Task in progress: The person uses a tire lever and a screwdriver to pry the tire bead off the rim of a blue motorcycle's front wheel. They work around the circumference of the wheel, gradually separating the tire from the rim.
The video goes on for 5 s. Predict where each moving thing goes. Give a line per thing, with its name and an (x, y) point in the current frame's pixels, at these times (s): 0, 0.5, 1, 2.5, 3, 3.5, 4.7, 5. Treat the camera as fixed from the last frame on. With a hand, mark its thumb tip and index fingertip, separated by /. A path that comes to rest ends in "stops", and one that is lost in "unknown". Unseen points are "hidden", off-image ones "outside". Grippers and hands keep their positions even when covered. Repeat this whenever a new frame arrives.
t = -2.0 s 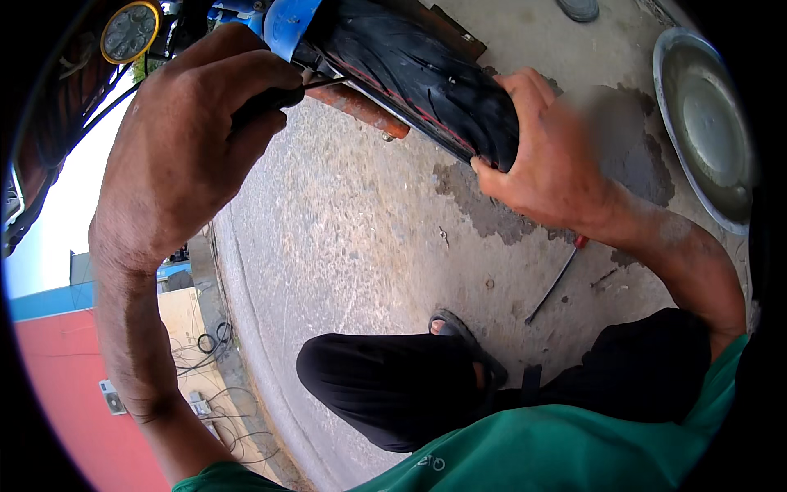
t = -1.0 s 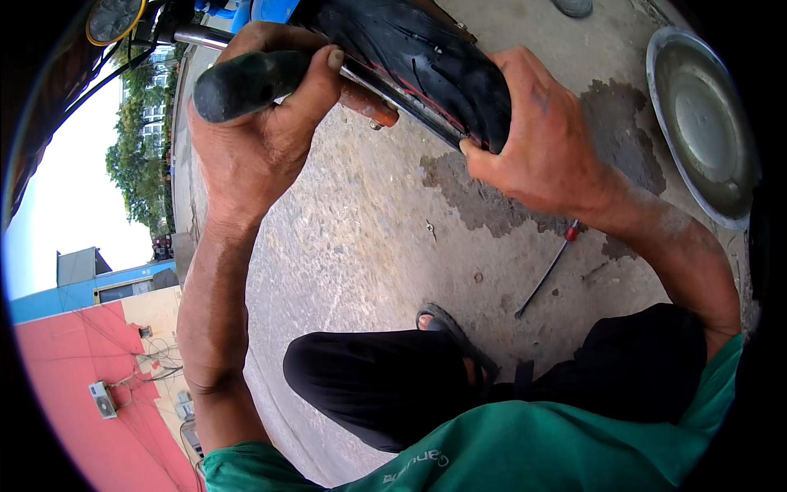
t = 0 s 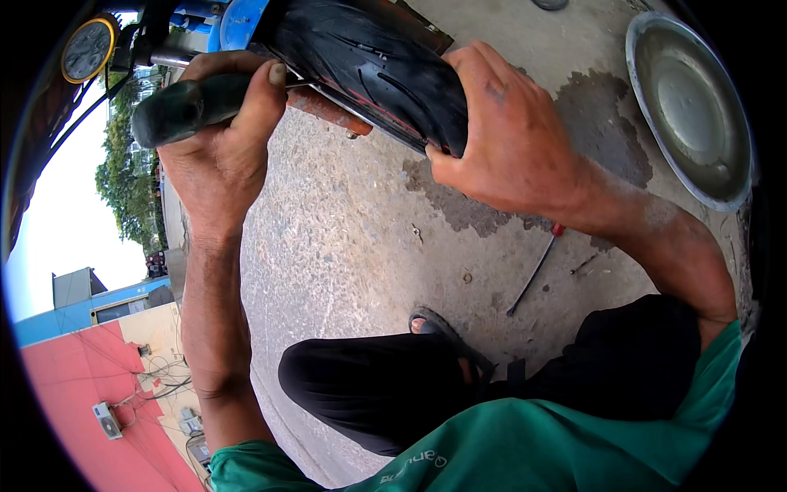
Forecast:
green-handled screwdriver: (221, 97) (332, 189) (320, 170) (261, 104) (254, 128) (243, 121) (315, 174) (344, 215)
left hand: (288, 86)/(274, 71) (383, 161)/(369, 146) (351, 126)/(343, 114) (324, 74)/(301, 73) (308, 86)/(287, 79) (305, 92)/(287, 84) (367, 136)/(355, 121) (360, 145)/(344, 129)
right hand: (447, 137)/(447, 69) (454, 144)/(461, 80) (443, 146)/(452, 85) (454, 133)/(463, 76) (458, 134)/(465, 73) (461, 135)/(465, 70) (460, 134)/(467, 71) (460, 132)/(464, 61)

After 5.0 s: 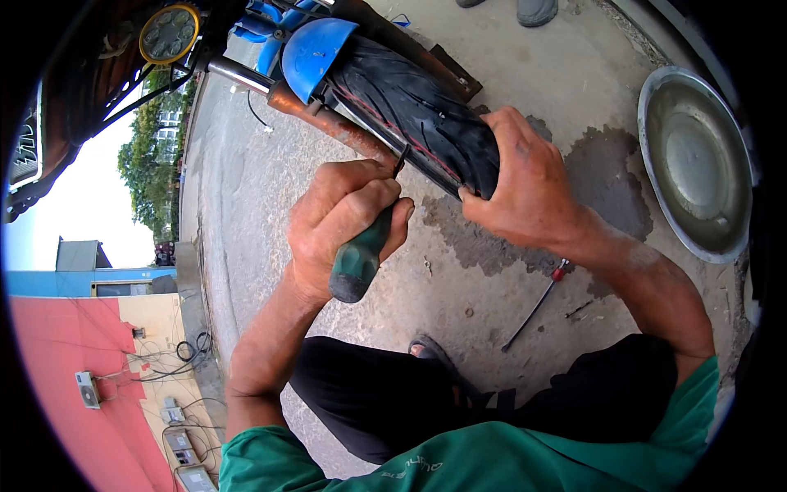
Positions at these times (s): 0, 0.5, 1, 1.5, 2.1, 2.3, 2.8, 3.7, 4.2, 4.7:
green-handled screwdriver: (369, 240) (374, 235) (295, 143) (285, 167) (351, 148) (434, 228) (420, 306) (460, 283) (468, 273) (480, 270)
left hand: (389, 184)/(379, 171) (391, 180)/(379, 167) (335, 122)/(316, 113) (326, 164)/(327, 151) (346, 168)/(366, 129) (402, 230)/(432, 199) (411, 314)/(421, 299) (439, 294)/(462, 284) (416, 273)/(430, 267) (451, 215)/(464, 214)
right hand: (472, 181)/(483, 120) (474, 181)/(487, 121) (483, 191)/(493, 133) (481, 191)/(493, 130) (480, 186)/(490, 127) (473, 182)/(482, 120) (464, 183)/(478, 137) (458, 187)/(472, 134) (458, 182)/(474, 123) (477, 174)/(492, 113)

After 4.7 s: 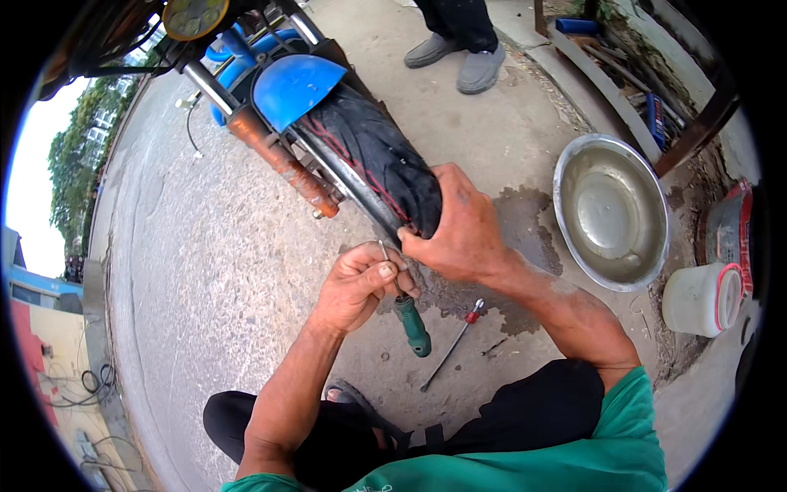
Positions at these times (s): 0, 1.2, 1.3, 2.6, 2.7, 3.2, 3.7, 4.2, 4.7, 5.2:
green-handled screwdriver: (407, 314) (360, 300) (374, 291) (365, 270) (366, 271) (379, 275) (462, 320) (441, 282) (424, 269) (381, 236)
left hand: (382, 265)/(392, 264) (341, 244)/(361, 254) (343, 247)/(371, 256) (383, 235)/(390, 232) (384, 234)/(389, 229) (396, 236)/(394, 230) (391, 253)/(394, 223) (358, 225)/(369, 211) (381, 221)/(383, 213) (386, 217)/(382, 227)
right hand: (405, 230)/(424, 177) (411, 244)/(426, 195) (412, 245)/(427, 196) (417, 270)/(437, 212) (425, 276)/(449, 227) (375, 290)/(380, 283) (473, 343)/(477, 337) (467, 311)/(446, 266) (449, 296)/(418, 241) (411, 288)/(388, 230)

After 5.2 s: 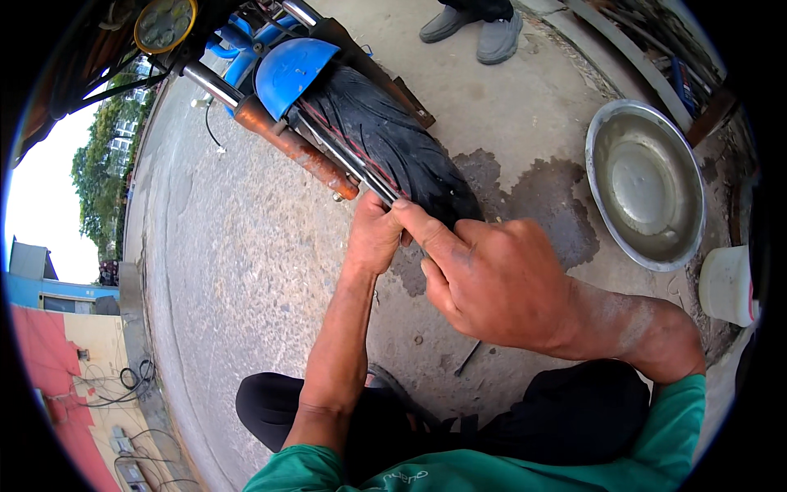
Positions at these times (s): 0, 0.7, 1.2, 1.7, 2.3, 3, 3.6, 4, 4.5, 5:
green-handled screwdriver: (403, 209) (364, 167) (385, 187) (344, 148) (444, 245) (393, 213) (455, 261) (352, 174) (540, 312) (517, 369)
left hand: (413, 190)/(409, 201) (431, 204)/(428, 203) (432, 209)/(429, 202) (445, 221)/(440, 204) (438, 226)/(434, 216) (427, 210)/(425, 209) (439, 227)/(435, 212) (431, 219)/(426, 215) (432, 234)/(426, 212) (425, 223)/(420, 212)
right hand: (439, 266)/(410, 202) (418, 244)/(392, 177) (423, 258)/(402, 184) (391, 224)/(369, 164) (450, 281)/(414, 213) (404, 246)/(391, 180) (477, 302)/(454, 235) (412, 256)/(377, 195) (556, 336)/(548, 306) (628, 222)/(636, 217)

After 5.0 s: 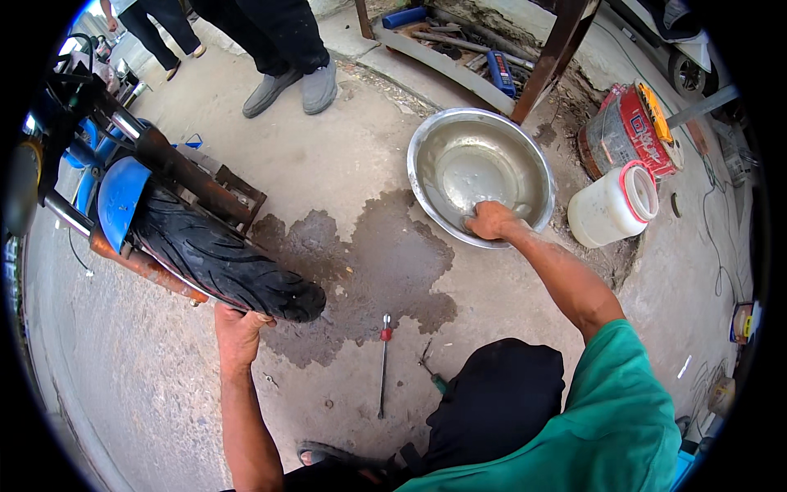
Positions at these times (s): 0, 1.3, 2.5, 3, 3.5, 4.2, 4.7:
flat metal tire lever: hidden hidden hidden hidden hidden (356, 387) (323, 348)
left hand: (273, 305)/(267, 296) (274, 295)/(267, 274) (292, 318)/(283, 299) (290, 327)/(277, 305) (287, 327)/(277, 307) (291, 325)/(282, 300) (295, 323)/(282, 293)
right hand: (471, 219)/(479, 210) (188, 336)/(205, 253) (302, 378)/(266, 314) (426, 338)/(432, 335) (405, 370)/(400, 368) (391, 398)/(381, 385) (334, 362)/(337, 350)

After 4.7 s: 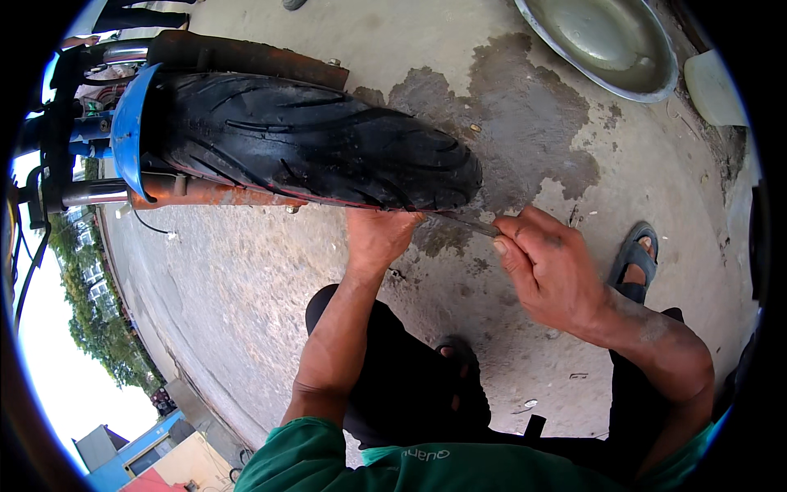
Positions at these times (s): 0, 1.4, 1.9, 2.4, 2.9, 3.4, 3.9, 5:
flat metal tire lever: (482, 229) (413, 230) (485, 241) (354, 222) (418, 233) (350, 230) (360, 256) (445, 256)
left hand: (432, 200)/(408, 165) (428, 202)/(418, 176) (432, 195)/(420, 167) (428, 188)/(416, 169) (443, 193)/(425, 168) (426, 187)/(415, 163) stops
right hand: (501, 247)/(500, 230) (444, 258)/(452, 230) (498, 271)/(505, 255) (437, 289)/(395, 229) (483, 301)/(446, 242) (412, 280)/(367, 217) (417, 301)/(368, 237) (473, 289)/(444, 236)

